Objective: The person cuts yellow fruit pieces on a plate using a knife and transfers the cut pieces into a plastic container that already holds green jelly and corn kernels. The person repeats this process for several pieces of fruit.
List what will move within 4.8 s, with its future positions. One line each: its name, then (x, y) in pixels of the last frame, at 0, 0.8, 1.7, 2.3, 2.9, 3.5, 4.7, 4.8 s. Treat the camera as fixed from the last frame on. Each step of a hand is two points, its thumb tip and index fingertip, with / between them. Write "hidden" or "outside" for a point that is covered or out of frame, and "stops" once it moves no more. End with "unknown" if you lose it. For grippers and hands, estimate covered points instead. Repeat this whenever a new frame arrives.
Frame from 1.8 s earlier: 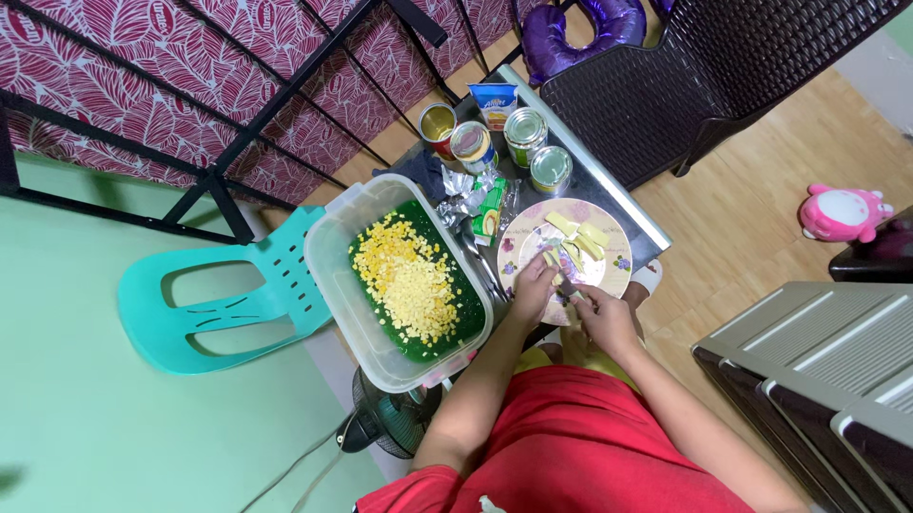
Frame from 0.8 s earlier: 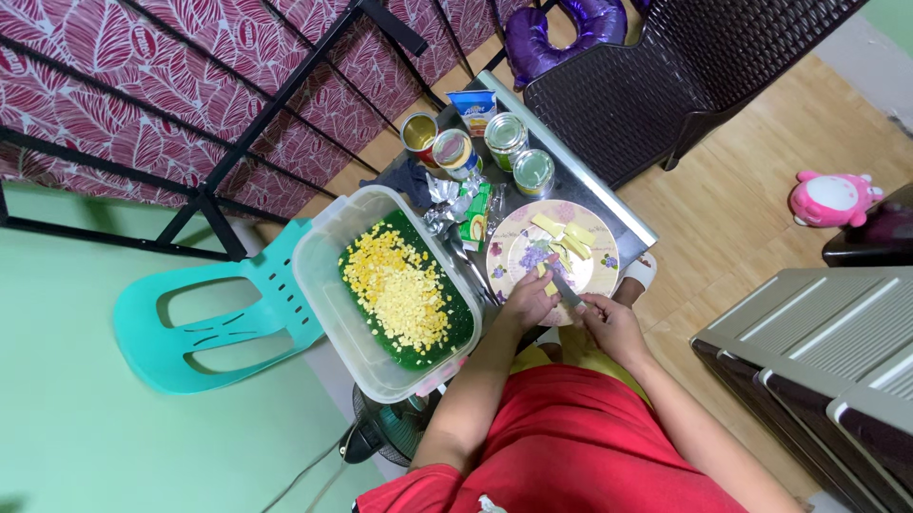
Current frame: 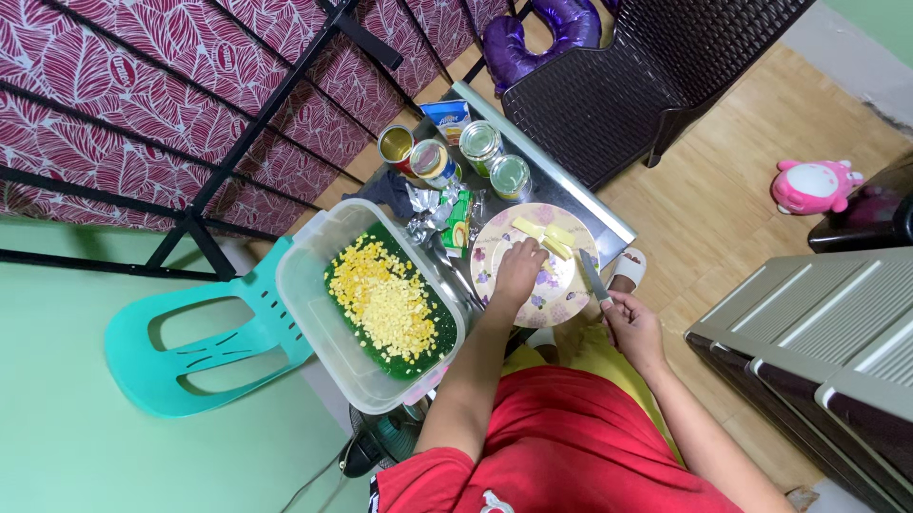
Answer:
small kitchen knife: (595, 281) (582, 287) (582, 289) (572, 291) (550, 284) (541, 281) stops
bunch of yellow fruit strips: (538, 262) (527, 275) (531, 270) (529, 271) stops
left hand: (535, 266)/(544, 258) (530, 286)/(526, 269) (543, 290)/(526, 247) (535, 279)/(530, 262) (526, 291)/(516, 266) (530, 279)/(525, 265) stops
right hand: (606, 304)/(604, 295) (595, 309)/(594, 302) (593, 312)/(592, 305) (579, 312)/(582, 299) (560, 306)/(560, 289) (559, 311)/(547, 284) stops

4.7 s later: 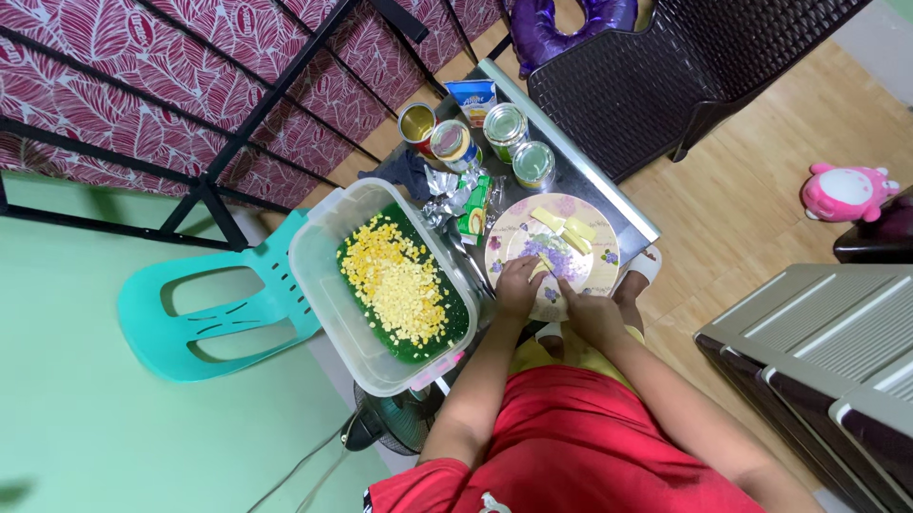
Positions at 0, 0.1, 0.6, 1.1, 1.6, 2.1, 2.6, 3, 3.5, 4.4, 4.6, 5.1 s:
small kitchen knife: (555, 274) (558, 272) (551, 277) (549, 278) (566, 276) (567, 307) (571, 282) (564, 286) (555, 284) (542, 287) stops
left hand: (544, 274)/(537, 259) (545, 274)/(536, 259) (542, 275)/(533, 262) (538, 277)/(532, 264) (539, 282)/(531, 267) (536, 282)/(531, 270) (538, 281)/(532, 269) (536, 281)/(531, 271) (537, 279)/(532, 269) (535, 282)/(530, 273) stops
right hand: (572, 309)/(562, 279) (576, 311)/(567, 280) (570, 314)/(558, 283) (563, 315)/(553, 283) (582, 307)/(574, 277) (590, 334)/(575, 307) (580, 315)/(577, 287) (574, 323)/(573, 297) (573, 322)/(569, 297) (559, 318)/(551, 297) stops

